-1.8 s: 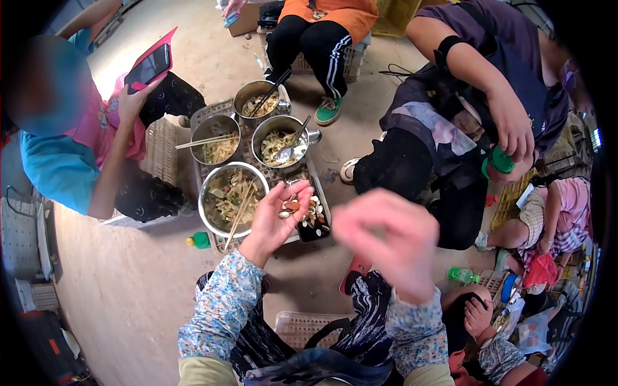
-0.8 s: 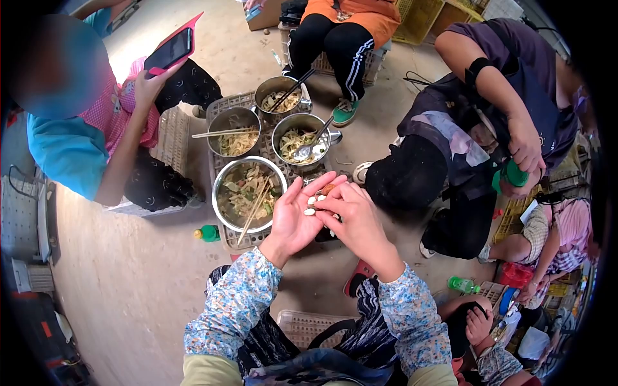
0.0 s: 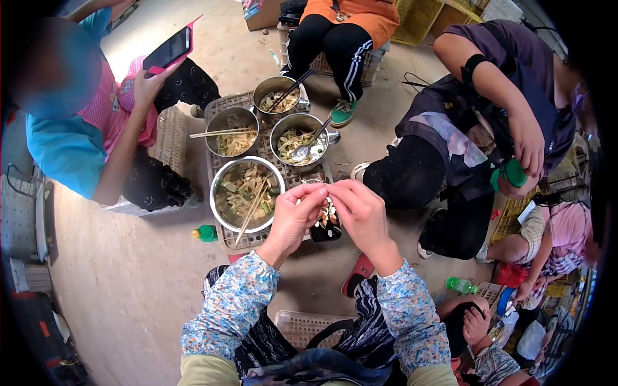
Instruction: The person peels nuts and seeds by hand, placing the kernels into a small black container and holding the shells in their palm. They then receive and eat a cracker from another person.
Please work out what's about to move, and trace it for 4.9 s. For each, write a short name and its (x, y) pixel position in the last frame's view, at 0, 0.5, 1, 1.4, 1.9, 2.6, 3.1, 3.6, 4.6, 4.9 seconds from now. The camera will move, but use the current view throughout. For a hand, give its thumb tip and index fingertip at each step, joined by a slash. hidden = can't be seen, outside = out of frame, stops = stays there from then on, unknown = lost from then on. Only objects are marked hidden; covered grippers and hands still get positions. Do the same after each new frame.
left hand: (322, 191)/(326, 189) (321, 194)/(324, 193) (320, 193)/(321, 194) (322, 192)/(323, 195) (328, 197)/(326, 201) (301, 182)/(315, 181) (285, 174)/(311, 167) (286, 173)/(317, 169) (315, 190)/(320, 194) (320, 196)/(324, 200)
right hand: (335, 198)/(333, 188) (334, 201)/(330, 190) (330, 201)/(329, 190) (328, 196)/(325, 186) (336, 189)/(334, 181) outside (336, 217)/(332, 204) (316, 207)/(316, 199) (327, 205)/(325, 195) (332, 210)/(332, 204)

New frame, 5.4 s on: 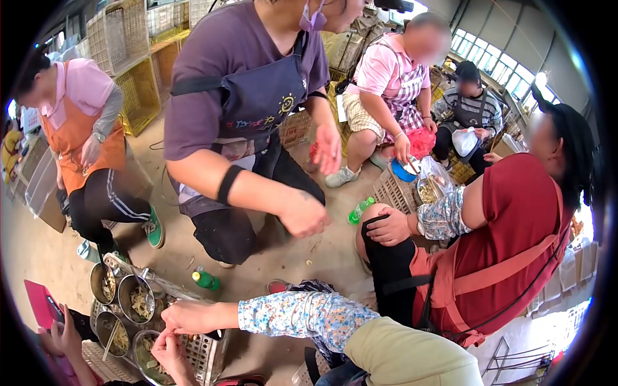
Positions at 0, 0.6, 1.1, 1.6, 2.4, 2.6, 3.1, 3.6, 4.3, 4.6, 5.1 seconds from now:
handful of mixed seeds and nuts: hidden hidden hidden hidden hidden (164, 334) (160, 334) (161, 336) (150, 341) (155, 344) hidden
brown nut: hidden hidden hidden hidden hidden hidden (161, 329) (158, 326) (149, 320) (155, 323) (152, 332)
small pale nut: hidden hidden (171, 328) (165, 329) (164, 381) hidden hidden hidden hidden hidden hidden
left hand: (167, 331)/(174, 328) (167, 331)/(176, 331) (172, 329)/(177, 325) (165, 332)/(170, 331) (163, 325)/(162, 317) (154, 329)/(158, 318) (147, 333)/(151, 316) (149, 330)/(152, 315) (149, 327)/(150, 320) (154, 331)/(155, 324) (147, 336)/(152, 329)
right hand: (177, 334)/(176, 330) (182, 338)/(182, 333) (180, 339)/(174, 330) (170, 331)/(162, 328) (167, 384)/(161, 381) outside (167, 342)/(164, 343) (161, 326)/(152, 323) (154, 322)/(144, 314) (159, 326)/(149, 319) (157, 332)/(149, 325)

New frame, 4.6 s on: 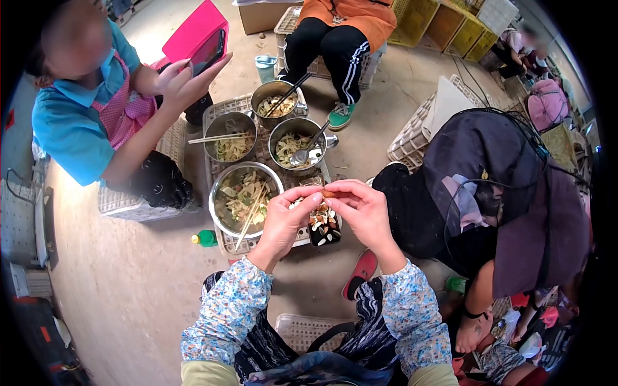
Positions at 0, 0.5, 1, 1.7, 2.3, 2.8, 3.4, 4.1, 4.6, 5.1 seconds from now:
brown nut: (326, 194) (325, 202) (353, 382) hidden hidden hidden hidden hidden (340, 190) (319, 199)
left hand: (317, 197)/(319, 191) (305, 194)/(315, 194) (311, 196)/(321, 198) (316, 202)/(325, 204) (326, 202)/(332, 204) (332, 207)/(337, 208) (335, 216)/(339, 214) (341, 216)/(343, 214) (332, 203)/(331, 184) (320, 209)/(319, 195)
right hand: (330, 201)/(328, 186) (333, 208)/(329, 193) (365, 381)/(350, 372) outside outside outside outside outside (354, 191)/(344, 187) (330, 198)/(318, 196)

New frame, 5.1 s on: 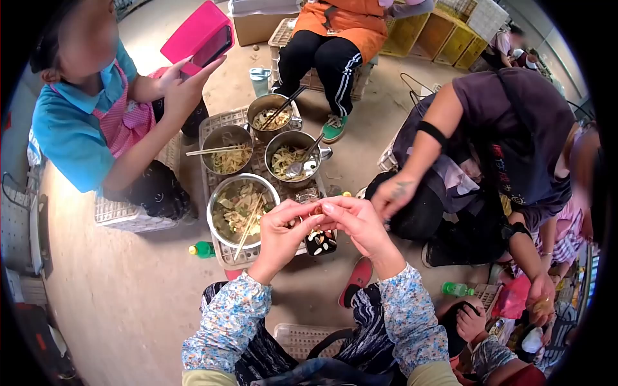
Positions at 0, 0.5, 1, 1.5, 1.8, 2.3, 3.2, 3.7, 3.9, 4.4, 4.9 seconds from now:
handful of mixed seeds and nuts: hidden hidden (296, 220) (297, 223) (301, 223) (305, 224) (302, 221) (300, 219) (297, 220) (302, 224) (307, 227)
left hand: (318, 217)/(317, 203) (327, 222)/(326, 209) (317, 215)/(320, 209) (319, 219)/(321, 213) (318, 221)/(319, 219) (319, 219)/(318, 216) (310, 204)/(320, 218) (321, 214)/(322, 202) (320, 218)/(320, 203) (319, 222)/(319, 209) (319, 223)/(319, 212)
right hand: (329, 206)/(316, 204) (333, 214)/(325, 206) (324, 218)/(323, 200) (325, 221)/(325, 209) (323, 225)/(322, 214) (326, 227)/(324, 215) outside (338, 211)/(333, 203) (328, 219)/(325, 203) (327, 219)/(324, 204) (328, 222)/(323, 210)

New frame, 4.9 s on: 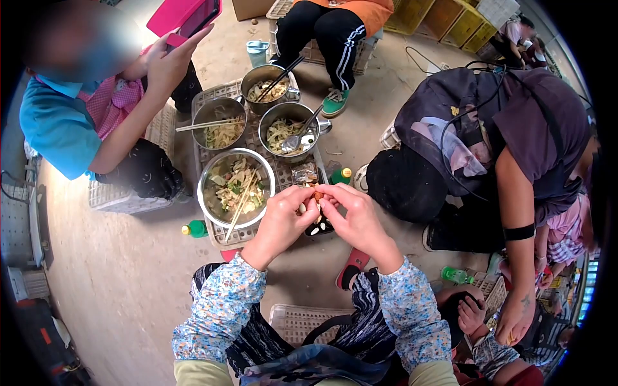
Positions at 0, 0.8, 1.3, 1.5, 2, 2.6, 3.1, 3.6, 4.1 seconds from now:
handful of mixed seeds and nuts: (301, 207) (287, 199) (289, 200) (289, 200) (288, 200) (297, 202) (303, 203) (313, 202) (304, 201)
left hand: (315, 203)/(315, 191) (310, 188)/(312, 192) (314, 192)/(314, 189) (314, 193)/(316, 190) (312, 192)/(313, 189) (309, 190)/(312, 194) (300, 187)/(318, 182) (297, 185)/(324, 181) (297, 182)/(322, 180)
right hand: (325, 202)/(320, 188) (322, 201)/(320, 185) (321, 201)/(321, 185) (323, 198)/(320, 188) (325, 191)/(318, 185) (329, 188)/(329, 183) outside/(372, 384) (332, 199)/(329, 186) (322, 209)/(316, 198)

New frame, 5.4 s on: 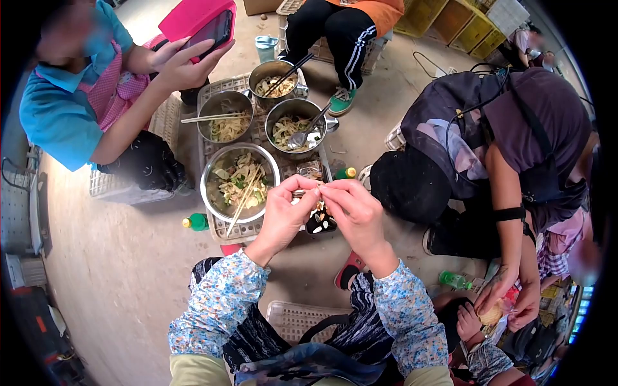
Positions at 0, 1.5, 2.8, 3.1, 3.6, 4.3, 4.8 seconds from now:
handful of mixed seeds and nuts: (296, 198) (298, 197) (304, 200) (305, 199) (311, 203) (299, 201) (291, 199)
striped sunflower seed: hidden hidden (310, 194) (310, 192) (313, 195) (318, 183) (314, 185)
left hand: (316, 190)/(318, 191) (318, 190)/(320, 193) (307, 191)/(325, 175) (299, 191)/(325, 173) (301, 187)/(331, 174) (316, 185)/(318, 186) (313, 191)/(313, 191)
right hand: (328, 198)/(326, 187) (325, 197)/(327, 183) (446, 377)/outside (367, 343)/(346, 345) (324, 201)/(323, 193) (328, 195)/(327, 184) (323, 198)/(320, 189)

